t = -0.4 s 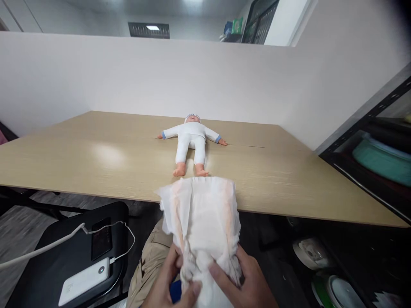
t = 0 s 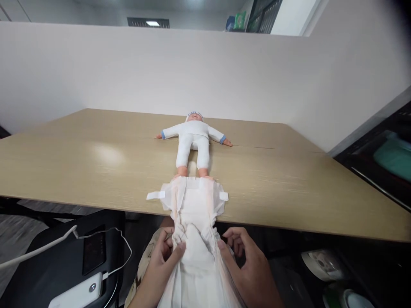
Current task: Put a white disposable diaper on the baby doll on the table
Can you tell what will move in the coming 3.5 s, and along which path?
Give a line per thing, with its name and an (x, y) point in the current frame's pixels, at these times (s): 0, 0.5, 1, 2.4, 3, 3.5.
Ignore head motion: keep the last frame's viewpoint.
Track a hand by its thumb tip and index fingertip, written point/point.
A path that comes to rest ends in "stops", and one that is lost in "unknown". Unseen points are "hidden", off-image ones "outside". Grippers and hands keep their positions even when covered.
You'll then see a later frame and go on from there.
baby doll in white outfit: (194, 135) (194, 135) (194, 135) (196, 121) (193, 132) (192, 135)
white disposable diaper: (196, 242) (194, 228) (187, 226) hidden (191, 158) (191, 158)
right hand: (220, 237)/(224, 238) (180, 207)/(180, 185) (180, 205)/(178, 186) unknown

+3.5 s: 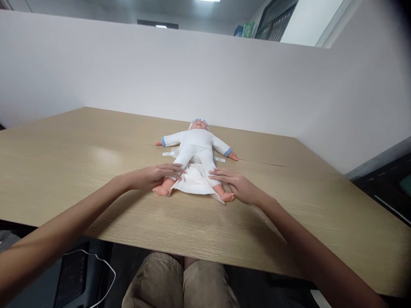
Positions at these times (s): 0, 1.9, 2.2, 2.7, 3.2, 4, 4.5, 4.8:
white disposable diaper: (194, 178) (193, 172) (194, 173) (195, 176) (196, 176) (197, 172) (191, 170) (193, 173)
left hand: (168, 180)/(183, 180) (186, 148)/(181, 159) (196, 143)/(196, 138) (216, 167)/(214, 159) (217, 172)/(213, 157) (212, 163)/(210, 137) (165, 168)/(158, 169) (167, 164)/(158, 166)
right hand: (221, 184)/(208, 178) (210, 158)/(207, 160) (226, 176)/(227, 175) (224, 180)/(231, 183) (219, 156)/(224, 166) (215, 172)/(211, 156) (191, 159)/(185, 144) (173, 163)/(176, 166)

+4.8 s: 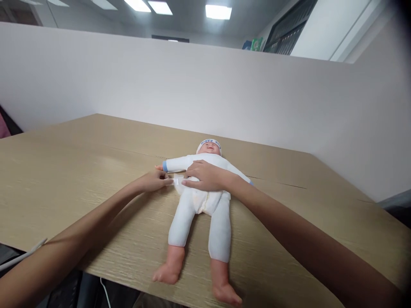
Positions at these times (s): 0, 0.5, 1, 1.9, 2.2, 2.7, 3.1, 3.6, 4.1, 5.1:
left hand: (175, 182)/(164, 183) (194, 165)/(193, 159) (195, 166)/(192, 166) (196, 216)/(190, 213) (203, 206)/(189, 210) (200, 207)/(192, 208) (197, 205)/(186, 192) (200, 199)/(200, 197) (195, 195)/(192, 195) (185, 165)/(178, 161)
right hand: (182, 182)/(185, 184) (190, 168)/(201, 168) (198, 165)/(207, 172) (218, 228)/(216, 228) (210, 214)/(211, 215) (210, 213)/(211, 214) (217, 209)/(226, 204) (212, 206)/(213, 208) (219, 207)/(223, 211) (231, 176)/(230, 172)

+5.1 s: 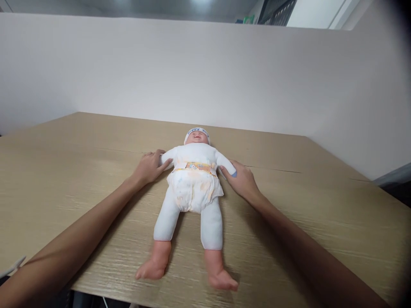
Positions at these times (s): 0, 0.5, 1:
baby doll in white outfit: (195, 169) (209, 236) hidden
white disposable diaper: (194, 187) (227, 280) outside
left hand: (172, 159)/(166, 156) (155, 223)/(156, 197) outside
right hand: (222, 167)/(222, 163) (244, 195)/(233, 179) outside

